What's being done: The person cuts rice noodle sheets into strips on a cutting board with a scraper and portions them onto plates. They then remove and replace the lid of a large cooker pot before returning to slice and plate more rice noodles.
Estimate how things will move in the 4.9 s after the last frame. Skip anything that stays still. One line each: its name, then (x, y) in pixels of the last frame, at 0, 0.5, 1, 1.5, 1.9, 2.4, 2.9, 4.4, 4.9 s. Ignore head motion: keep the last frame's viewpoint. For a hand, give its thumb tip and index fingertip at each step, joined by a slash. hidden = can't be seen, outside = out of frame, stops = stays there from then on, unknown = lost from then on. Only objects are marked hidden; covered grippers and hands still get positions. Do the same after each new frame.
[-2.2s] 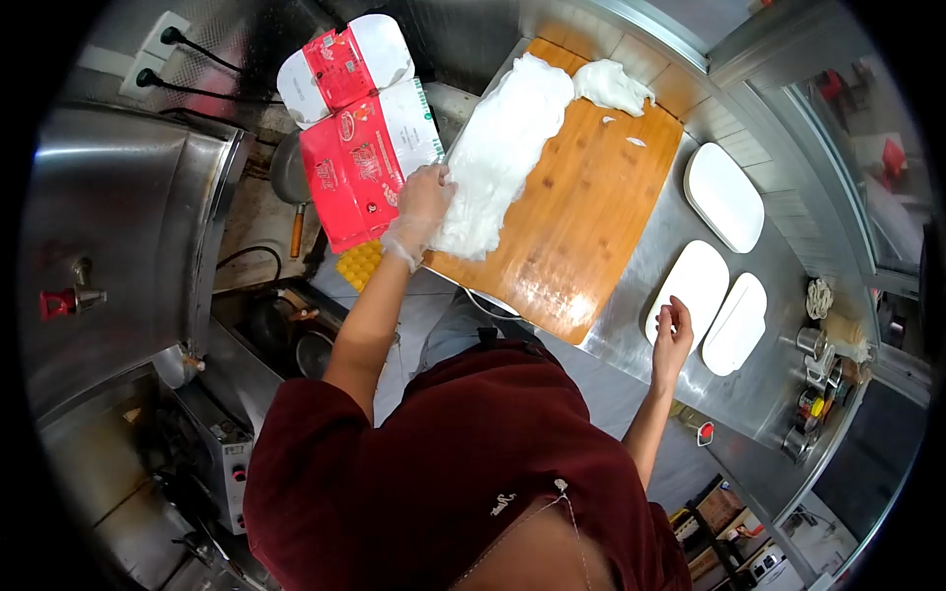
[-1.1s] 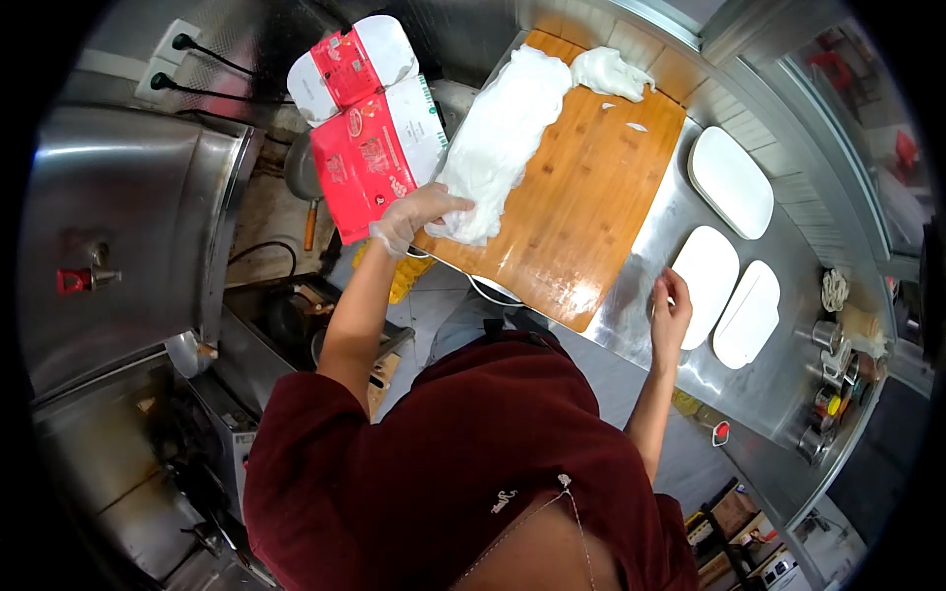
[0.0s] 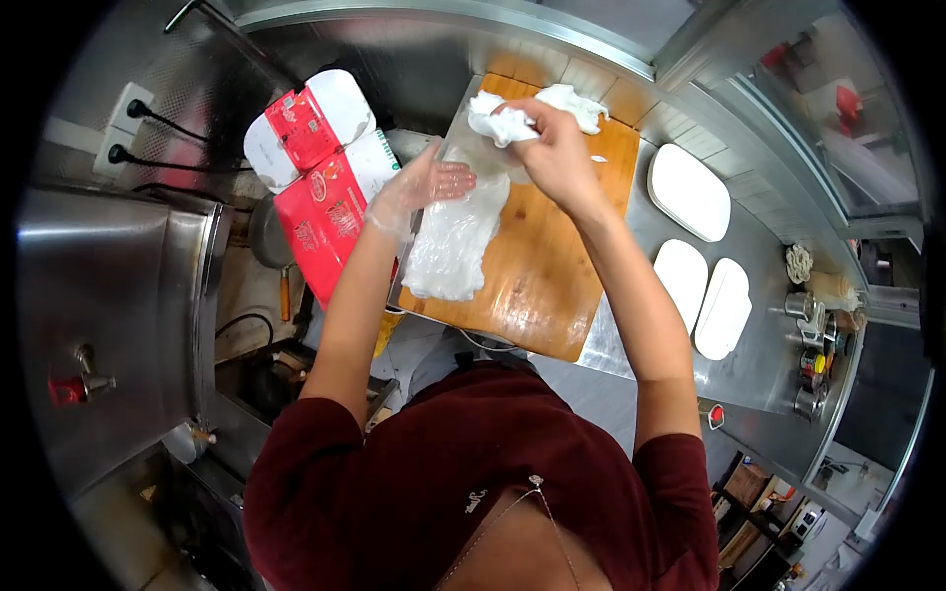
white rice noodle sheet: (495, 126) (539, 148) (590, 218) (566, 246) stops
white plastic scraper: (729, 309) (729, 309) (729, 309) (729, 309) (725, 318) (734, 311) (670, 152) (578, 167) (577, 161)
left hand: (438, 139)/(468, 170) (529, 73)/(562, 79) (588, 149)/(602, 157) (571, 192)/(565, 173) (560, 331)/(569, 291) (559, 299)/(557, 265) (560, 266)/(558, 237) stops
right hand: (508, 129)/(498, 117) (576, 222)/(563, 194) (598, 316)/(599, 289) (641, 312)/(653, 290) (732, 328)/(750, 339) (746, 323)/(746, 323) (686, 187)/(686, 177) (608, 185)/(595, 177) (609, 173)/(597, 170)

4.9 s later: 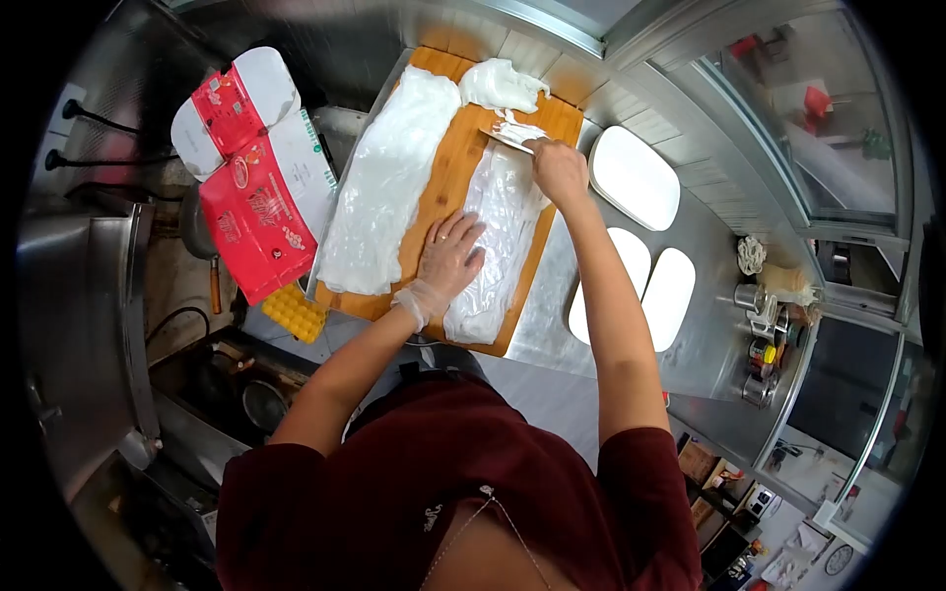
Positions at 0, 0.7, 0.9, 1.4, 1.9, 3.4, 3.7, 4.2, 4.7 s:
white plastic scraper: (507, 142) (503, 156) (506, 147) (502, 166) (503, 162) (489, 209) (487, 217) (481, 214) (480, 235)
right hand: (542, 156)/(529, 152) (538, 177)/(524, 168) (540, 169)/(525, 159) (532, 184)/(519, 175) (533, 185)/(520, 176) (517, 220)/(506, 210) (518, 232)/(512, 226) (516, 237)/(505, 223) (510, 240)/(505, 239)

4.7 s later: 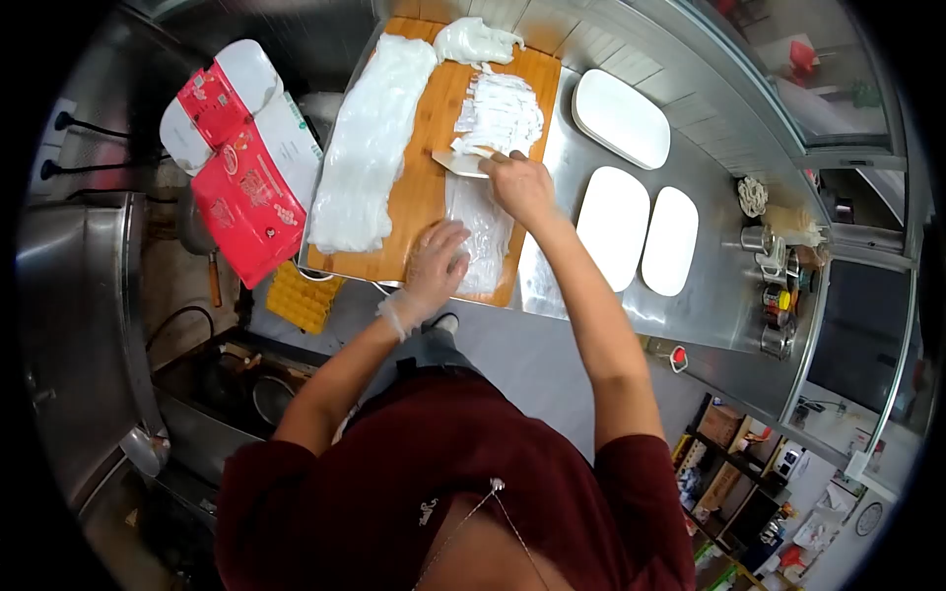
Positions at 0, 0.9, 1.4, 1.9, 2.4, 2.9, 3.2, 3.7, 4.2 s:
white plastic scraper: (461, 163) (461, 214) (458, 217) (455, 238) (452, 267) (455, 276) (458, 283) (450, 269) (458, 277)
left hand: (462, 257)/(466, 234) (456, 287)/(459, 265) (459, 301)/(467, 282) (454, 304)/(461, 287) (442, 306)/(447, 289) (424, 308)/(427, 295) (408, 313)/(409, 300) (397, 320)/(399, 308) (393, 318)/(394, 306)
right hand: (497, 175)/(492, 176) (500, 220)/(491, 215) (500, 230)/(486, 223) (493, 256)/(486, 249) (491, 281)/(480, 273) (495, 288)/(486, 281) (498, 292)/(486, 285) (490, 280)/(483, 278) (499, 282)/(486, 275)

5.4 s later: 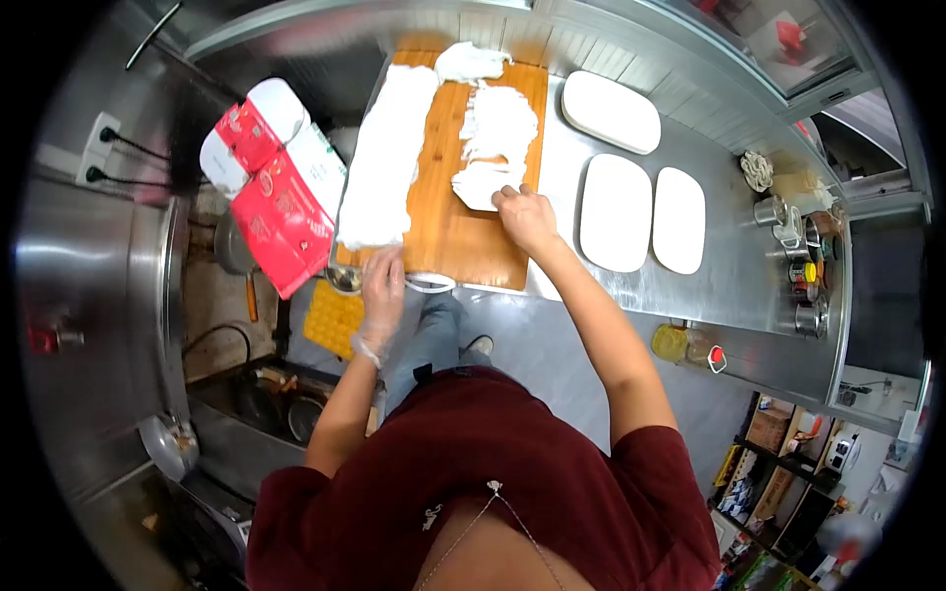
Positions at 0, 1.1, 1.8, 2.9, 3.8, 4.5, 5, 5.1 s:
white rice noodle sheet: (495, 145) (498, 139) (618, 198) (611, 217) (616, 216) (625, 220) stops
white plastic scraper: (480, 194) (509, 160) (648, 204) (668, 223) (669, 248) (678, 259) (668, 259) (669, 261)
left hand: (397, 263)/(399, 252) (525, 99)/(514, 94) (631, 186)/(617, 172) (616, 207)/(598, 184) (618, 202)/(617, 178) (628, 209)/(624, 194) (626, 212)/(620, 181) (629, 220)/(626, 186)
right hand: (509, 209)/(506, 207) (521, 157)/(525, 161) (657, 200)/(649, 198) (678, 215)/(676, 213) (680, 240)/(672, 237) (689, 253)/(680, 250) (677, 250)/(668, 246) (678, 251)/(669, 247)

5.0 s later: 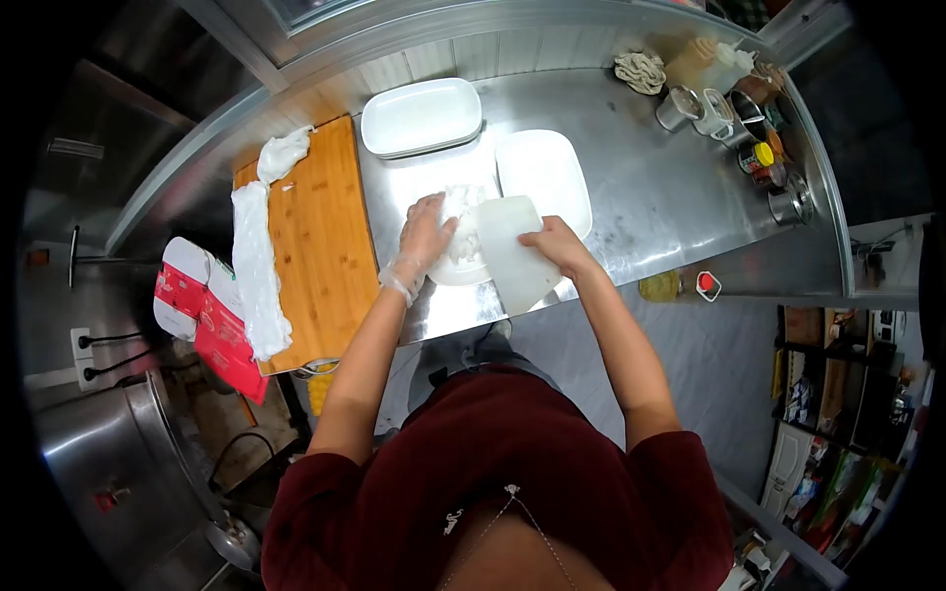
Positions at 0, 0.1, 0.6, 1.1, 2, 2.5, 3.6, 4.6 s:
white rice noodle sheet: (464, 229) (463, 226) (461, 226) (462, 224) (463, 219) (456, 224) (531, 267) (689, 183)
white plastic scraper: (517, 253) (519, 253) (518, 227) (557, 241) (624, 265) (639, 317) (693, 394) (762, 316)
white oblong plate: (461, 232) (461, 232) (461, 232) (461, 232) (461, 232) (453, 222) (518, 264) (683, 186)
left hand: (455, 223)/(439, 193) (461, 230)/(444, 195) (460, 239)/(440, 198) (500, 221)/(466, 178) (479, 213)/(451, 177) (427, 278)/(414, 279) (495, 322)/(500, 322) (670, 210)/(671, 215)
right hand: (520, 239)/(516, 235) (521, 240)/(517, 236) (525, 217)/(519, 211) (131, 259)/(134, 233) (639, 263)/(632, 251) (653, 323)/(650, 313) (704, 398)/(702, 387) (773, 323)/(770, 318)

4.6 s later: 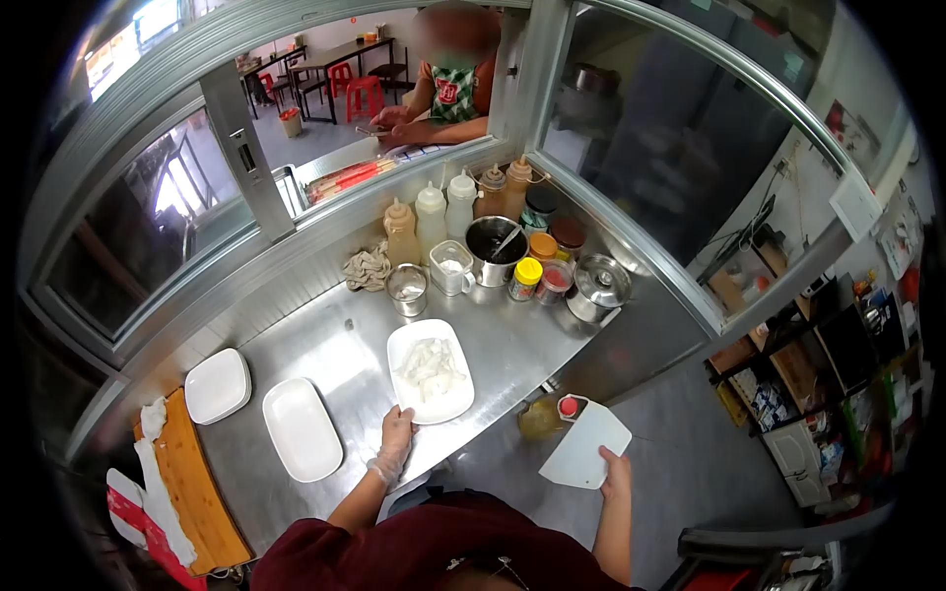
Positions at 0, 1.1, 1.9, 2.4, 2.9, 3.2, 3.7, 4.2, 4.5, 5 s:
white plastic scraper: (585, 448) (590, 390) (530, 357) (423, 404) (392, 403) (343, 422) (271, 454) (268, 470) (272, 469) (263, 471)
left hand: (410, 409)/(417, 411) (432, 411)/(439, 419) (280, 482)/(279, 489) (283, 459)/(288, 469) (267, 484)/(275, 492) (225, 514)/(228, 514) (176, 556)/(175, 555) (175, 549)/(172, 548) stops
right hand: (600, 450)/(602, 441) (603, 384)/(598, 379) (550, 351)/(545, 341) (436, 396)/(440, 383) (401, 395)/(407, 381) (346, 412)/(351, 399) (282, 467)/(276, 454) (275, 491)/(270, 468) (276, 490)/(274, 468) (264, 483)/(261, 468)

